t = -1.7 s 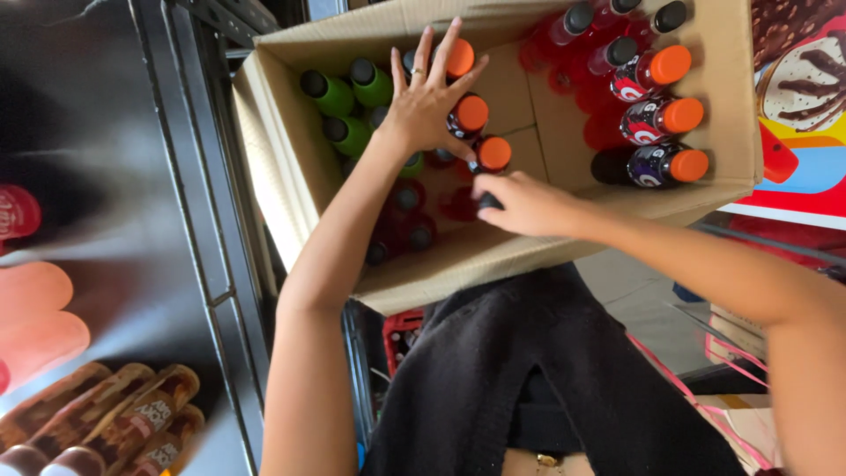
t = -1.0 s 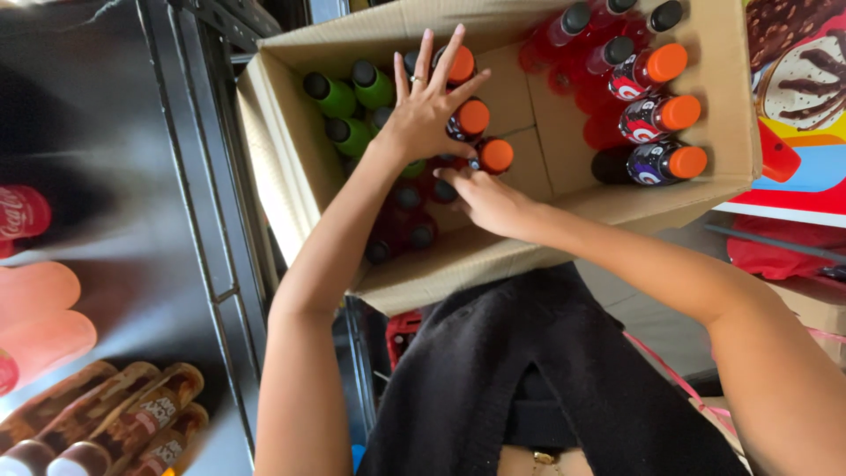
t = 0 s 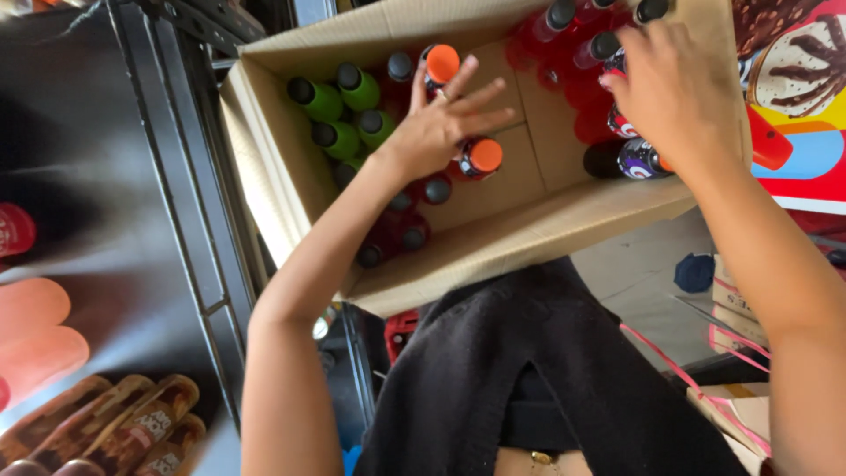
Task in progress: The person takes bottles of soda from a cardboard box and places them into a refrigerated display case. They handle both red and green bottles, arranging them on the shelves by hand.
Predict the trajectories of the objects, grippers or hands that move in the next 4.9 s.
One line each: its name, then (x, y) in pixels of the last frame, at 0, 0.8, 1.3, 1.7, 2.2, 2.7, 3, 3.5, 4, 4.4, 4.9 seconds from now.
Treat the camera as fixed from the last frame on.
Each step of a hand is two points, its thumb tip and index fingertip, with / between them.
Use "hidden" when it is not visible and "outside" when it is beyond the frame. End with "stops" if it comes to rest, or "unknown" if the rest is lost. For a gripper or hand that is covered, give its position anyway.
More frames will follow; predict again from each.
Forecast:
red soda bottle with black cap: (579, 61) (485, 194) (446, 223) stops
red Gatorade bottle with orange cap: (609, 122) (609, 122) (609, 122) (609, 122) (627, 114) (521, 182) (480, 196) (477, 211) stops
left hand: (454, 151)/(505, 109) (464, 195)/(498, 118) (457, 194)/(490, 135) (451, 209)/(489, 135) (453, 219)/(488, 136) (452, 220)/(487, 135) (452, 219)/(485, 135) (457, 211)/(481, 119) (460, 157)/(470, 106) (488, 189)/(482, 143) (505, 140)/(506, 107)
right hand: (609, 82)/(628, 45) (510, 209)/(506, 191) (469, 229)/(444, 215) (493, 229)/(460, 214) (638, 117)/(661, 95) (545, 186)/(535, 168) (494, 214)/(495, 185) (503, 117)/(475, 149) (469, 144)/(446, 156) (479, 129)/(451, 143) (475, 135)/(454, 137)

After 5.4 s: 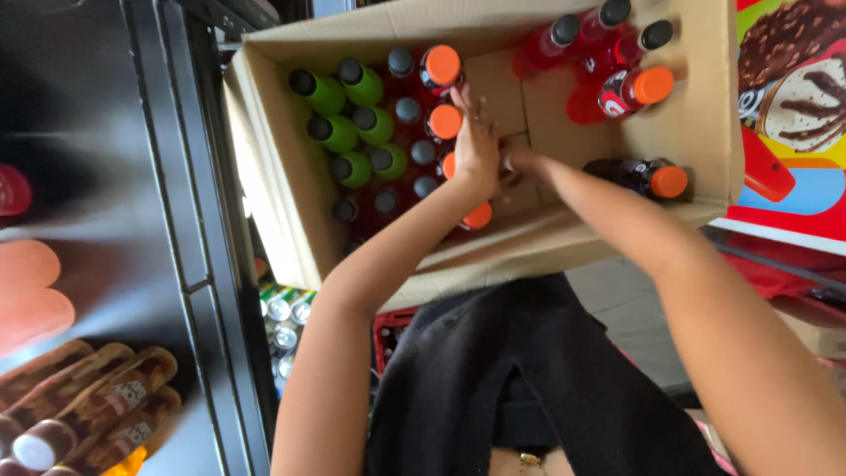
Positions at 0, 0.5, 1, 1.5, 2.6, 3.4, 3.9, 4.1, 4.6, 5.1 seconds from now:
red Gatorade bottle with orange cap: (619, 94) (612, 95) (497, 71) (485, 70) (490, 81) stops
purple Gatorade bottle with orange cap: (636, 177) (636, 177) (636, 177) (636, 177) (528, 128) (508, 139) (519, 143) stops
left hand: (505, 196)/(496, 119) (491, 204)/(482, 131) (491, 205)/(481, 141) (489, 205)/(495, 120) (488, 177)/(484, 156) (505, 232)/(494, 187) (510, 221)/(511, 164) (513, 196)/(508, 156) (433, 214)/(442, 219) outside
right hand: (488, 146)/(476, 144) (628, 105)/(625, 81) (512, 84)/(505, 59) (497, 85)/(476, 54) (542, 137)/(541, 119) (503, 155)/(510, 109) (529, 157)/(524, 96) (550, 143)/(547, 96) (624, 147)/(613, 125) (535, 274)/(524, 275)

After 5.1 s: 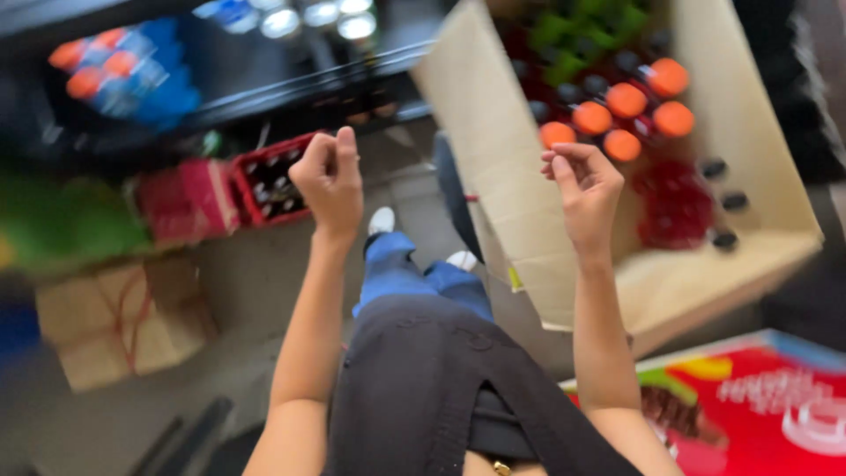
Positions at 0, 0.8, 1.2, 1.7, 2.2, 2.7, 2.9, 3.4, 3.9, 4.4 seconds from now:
red Gatorade bottle with orange cap: hidden hidden hidden (24, 28) (24, 28) (43, 50) (55, 62) (48, 132) outside outside
red Gatorade bottle with orange cap: hidden hidden hidden outside outside outside outside (32, 53) outside (29, 161)
left hand: (348, 129)/(345, 164) (40, 223)/(57, 237) (27, 166)/(28, 173) (61, 58)/(15, 38) (30, 2)/outside (52, 17)/outside (65, 34)/(30, 21) (78, 115)/(44, 115) (31, 160)/(4, 170) outside
right hand: (558, 158)/(554, 149) (160, 170)/(147, 160) (76, 122)/(65, 116) (51, 33)/(44, 29) outside outside outside (40, 58)/(6, 49) (40, 126)/outside outside

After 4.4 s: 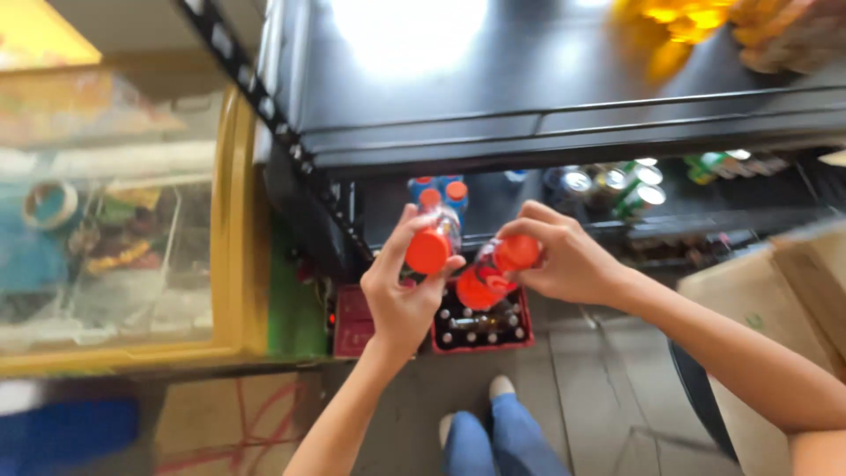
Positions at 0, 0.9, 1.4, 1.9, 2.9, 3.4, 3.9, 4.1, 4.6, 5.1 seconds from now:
red Gatorade bottle with orange cap: (432, 243) outside outside outside outside outside outside hidden hidden hidden
red Gatorade bottle with orange cap: (494, 270) outside outside outside outside outside outside outside outside outside
left hand: (459, 257)/(426, 222) outside outside outside outside outside outside outside outside outside
right hand: (518, 269)/(502, 239) outside outside outside outside outside outside outside outside outside

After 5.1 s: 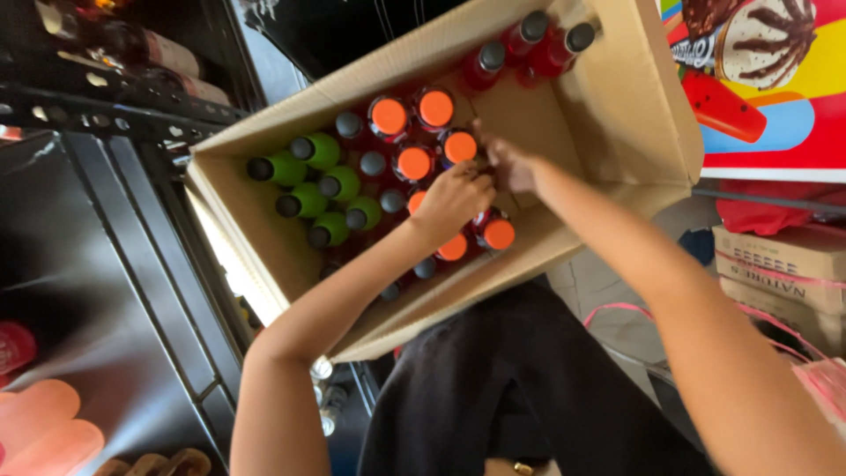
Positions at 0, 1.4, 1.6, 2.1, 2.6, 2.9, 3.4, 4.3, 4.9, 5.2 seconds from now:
red soda bottle with black cap: (481, 67) (481, 67) (481, 67) (464, 90) (477, 96) stops
red soda bottle with black cap: (521, 41) (521, 41) (521, 41) (521, 41) (522, 60) (523, 73) (503, 116) (502, 132) (501, 145) (501, 145)
red soda bottle with black cap: (555, 53) (555, 53) (555, 53) (555, 53) (555, 53) (555, 53) (555, 53) (520, 135) (493, 159) hidden
left hand: (471, 200)/(478, 197) (486, 125)/(488, 107) (503, 151)/(492, 112) (483, 136)/(442, 96) (494, 119)/(458, 68) (477, 123)/(459, 68) (495, 130)/(460, 67) (461, 110)/(452, 66) (474, 135)/(472, 77) (489, 128)/(487, 108)
right hand: (477, 126)/(465, 150) (541, 67)/(542, 56) (513, 69)/(508, 43) (474, 86)/(457, 73) (486, 76)/(474, 58) (528, 55)/(519, 48) (494, 112)/(487, 99) (543, 125)/(537, 115) (500, 173)/(478, 144) (491, 109)/(479, 95)

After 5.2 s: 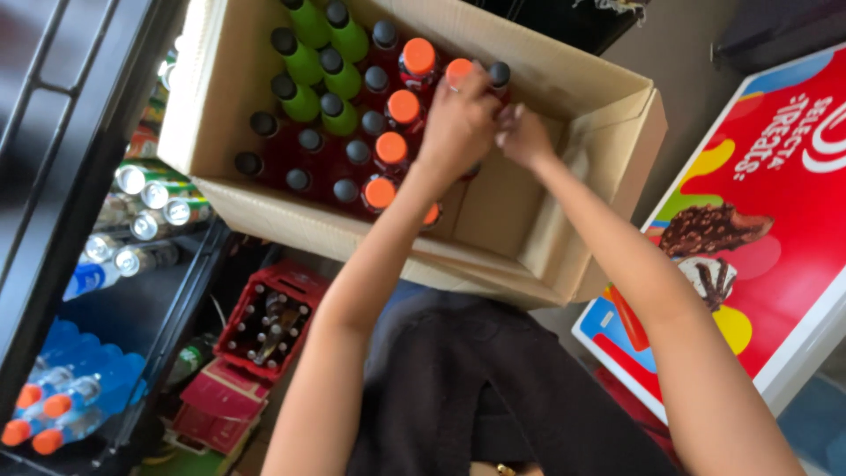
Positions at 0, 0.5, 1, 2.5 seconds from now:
left hand: (485, 125)/(497, 109) (486, 135)/(496, 99) (481, 173)/(490, 119) outside
right hand: (500, 137)/(501, 121) (496, 99)/(480, 97) (535, 54)/(515, 64) outside

